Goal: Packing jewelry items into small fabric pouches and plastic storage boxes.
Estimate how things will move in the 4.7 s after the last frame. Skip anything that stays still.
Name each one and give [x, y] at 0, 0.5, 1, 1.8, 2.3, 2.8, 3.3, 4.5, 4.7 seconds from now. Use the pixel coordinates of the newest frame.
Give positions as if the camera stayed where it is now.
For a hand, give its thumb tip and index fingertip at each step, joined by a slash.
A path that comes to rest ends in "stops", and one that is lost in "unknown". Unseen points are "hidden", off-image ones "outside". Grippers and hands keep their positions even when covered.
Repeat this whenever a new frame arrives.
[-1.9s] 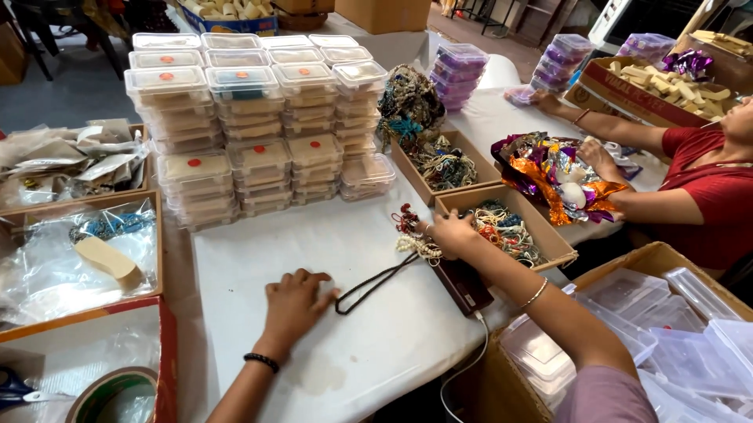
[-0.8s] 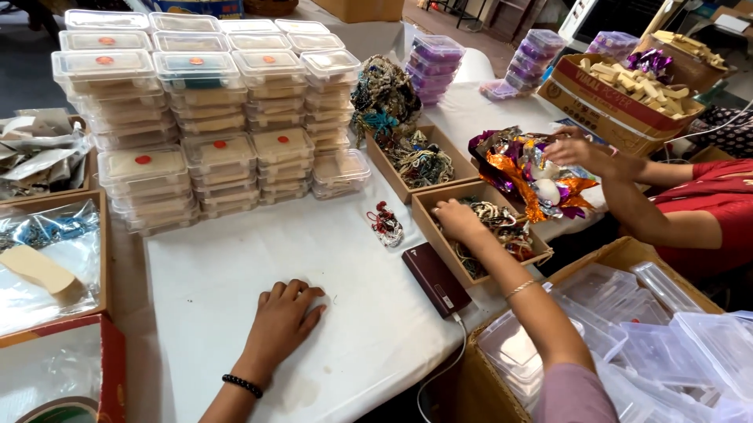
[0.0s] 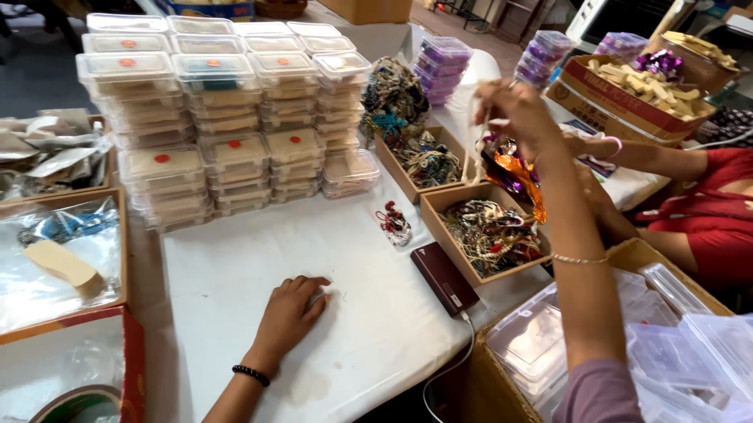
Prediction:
cream bead necklace: [473, 162] [299, 253] [289, 258] [276, 267] [275, 275] [269, 269] [283, 283] [296, 247] [298, 251]
left hand: [324, 299]/[327, 285] [258, 263]/[274, 268] [220, 258]/[235, 252] [222, 260]/[238, 248] [235, 261]/[260, 244] [204, 257]/[257, 244] [245, 255]/[292, 273] [257, 281]/[256, 268] [175, 316]/[179, 300]
right hand: [484, 87]/[485, 97] [326, 210]/[322, 217] [340, 219]/[345, 224] [446, 200]/[447, 193] [295, 261]/[293, 258] [285, 255]/[280, 245] [287, 260]/[287, 248] [310, 237]/[294, 226] [310, 237]/[296, 230]

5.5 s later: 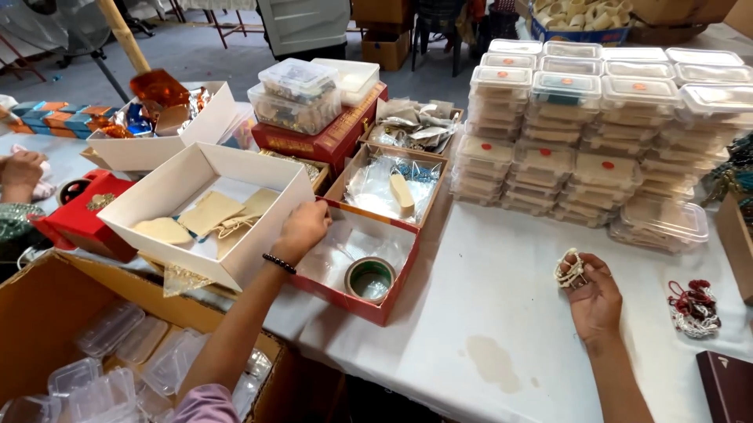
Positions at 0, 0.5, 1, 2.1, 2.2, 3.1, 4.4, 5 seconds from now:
cream bead necklace: [569, 269] [574, 265] [554, 276] [554, 269] [552, 269] [559, 269] [572, 264] [530, 251]
left hand: [327, 222]/[323, 220] [513, 260]/[512, 238] [527, 269]/[515, 262] [521, 272]/[519, 272] [521, 272]/[519, 270] [524, 270]/[515, 245] [539, 294]/[531, 254] [535, 284]/[524, 250]
right hand: [591, 267]/[584, 256] [565, 282]/[557, 278] [523, 287]/[530, 281] [524, 283]/[535, 273] [521, 286]/[534, 274] [542, 276]/[543, 280] [570, 265]/[564, 243] [534, 244]/[536, 228]

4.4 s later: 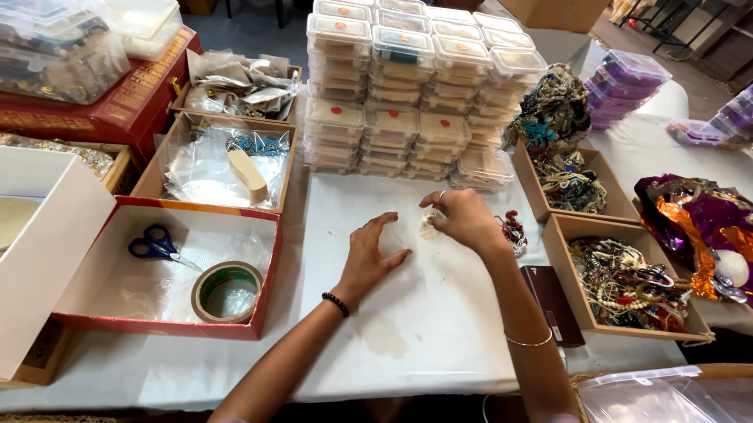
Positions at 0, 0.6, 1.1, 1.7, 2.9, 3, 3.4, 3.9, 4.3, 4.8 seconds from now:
cream bead necklace: [431, 220] [396, 215] [395, 223] [385, 234] [384, 235] [396, 227] [416, 228] [399, 247] [466, 236] [422, 227]
small clear plastic bag: [398, 239] [388, 232] [388, 232] [385, 235] [384, 233] [396, 227] [416, 228] [399, 244] [466, 236] [422, 227]
left hand: [408, 254]/[396, 217] [403, 246]/[389, 214] [404, 246]/[388, 212] [402, 244]/[388, 213] [361, 210]/[366, 202] [354, 208]/[370, 206] [375, 212]/[394, 225] [399, 242]/[405, 237] [370, 212]/[405, 229] [362, 209]/[403, 229]
right hand: [430, 222]/[422, 201] [400, 209]/[398, 191] [395, 224]/[393, 208] [420, 230]/[392, 226] [400, 229]/[399, 224] [412, 221]/[408, 215] [430, 221]/[430, 211] [405, 228]/[405, 224] [458, 220]/[457, 212] [426, 217]/[421, 210]

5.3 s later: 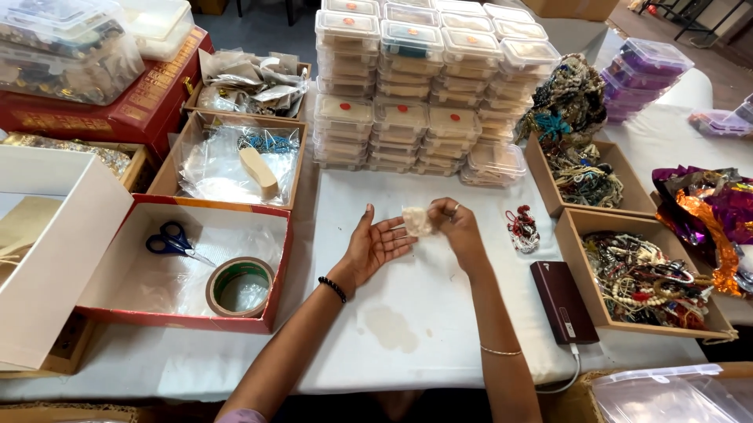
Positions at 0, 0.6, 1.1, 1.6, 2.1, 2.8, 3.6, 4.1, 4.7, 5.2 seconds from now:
cream bead necklace: [416, 221] [483, 218] [417, 231] [442, 228] [469, 219] [475, 216] [408, 234] [400, 224] stops
small clear plastic bag: [416, 221] [483, 218] [417, 231] [442, 228] [469, 219] [475, 216] [408, 232] [400, 224] stops
left hand: [369, 203]/[406, 220] [372, 201]/[411, 220] [374, 203]/[411, 220] [372, 205]/[409, 218] [374, 204]/[411, 220] [374, 200]/[411, 218] [403, 226]/[409, 223] [394, 216]/[397, 214] [400, 228]/[391, 217] [393, 229]/[393, 211]
right hand: [429, 212]/[430, 211] [473, 211]/[469, 208] [435, 216]/[435, 212] [453, 208]/[449, 210] [473, 204]/[463, 205] [462, 207]/[458, 204] [417, 215]/[418, 213] [416, 215]/[414, 213] [414, 216]/[425, 215] [407, 232]/[409, 211]

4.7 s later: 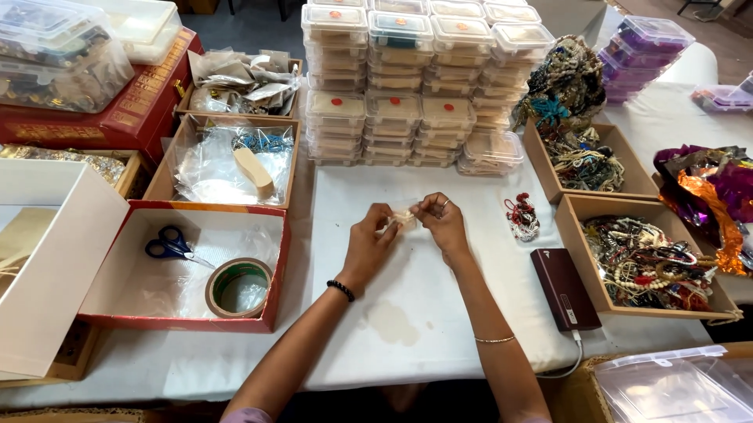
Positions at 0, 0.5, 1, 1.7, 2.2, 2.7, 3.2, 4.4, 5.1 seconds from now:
cream bead necklace: [402, 220] [397, 219] [400, 218] [403, 228] [408, 225] [418, 206] [461, 191] [408, 245] hidden
small clear plastic bag: [402, 220] [397, 219] [400, 218] [403, 228] [408, 225] [418, 206] [461, 191] [409, 245] hidden
beige drawstring fabric pouch: hidden hidden outside outside outside [199, 103] [357, 215] [381, 232] [382, 252]
left hand: [397, 223]/[387, 212] [390, 225]/[389, 206] [390, 223]/[376, 201] [314, 419]/[323, 400] outside [189, 147]/[187, 142] [326, 199]/[324, 169] [392, 233]/[394, 230] [405, 240]/[404, 241]
right hand: [411, 210]/[422, 209] [405, 227]/[406, 206] [413, 218]/[411, 210] [413, 224]/[414, 221] [418, 221]/[422, 218] [433, 209]/[429, 209] [467, 206]/[463, 205] [423, 235]/[423, 236] [412, 248]/[413, 239]

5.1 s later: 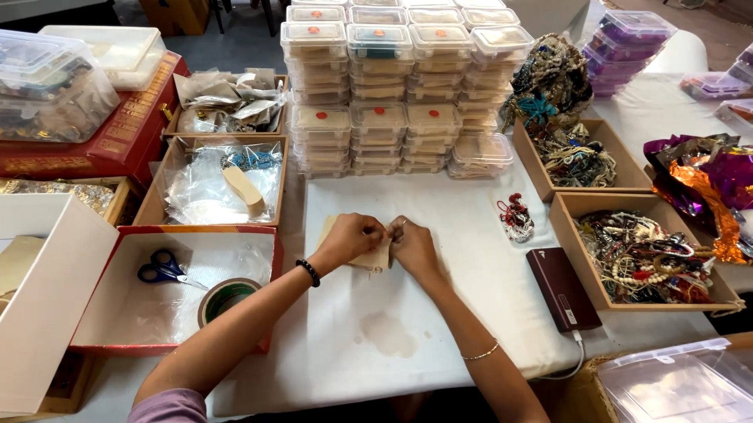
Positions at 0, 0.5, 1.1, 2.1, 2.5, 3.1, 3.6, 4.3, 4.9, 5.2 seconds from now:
beige drawstring fabric pouch: [365, 249] [389, 239] [400, 233] [404, 256] [405, 258] [403, 257] [401, 259] stops
left hand: [381, 234]/[381, 235] [384, 253]/[380, 235] [391, 220]/[389, 216] [360, 231]/[349, 248] [370, 233]/[381, 211] [355, 235]/[360, 225] [376, 227]/[383, 225] [384, 238]/[381, 218] [388, 241]/[387, 237] [386, 240]/[387, 229]
right hand: [390, 242]/[390, 233] [401, 228]/[402, 226] [417, 212]/[418, 211] [425, 225]/[428, 222] [411, 219]/[418, 220] [426, 229]/[424, 221] [405, 229]/[399, 221] [399, 230]/[390, 208] [402, 238]/[400, 229] [401, 247]/[395, 225]

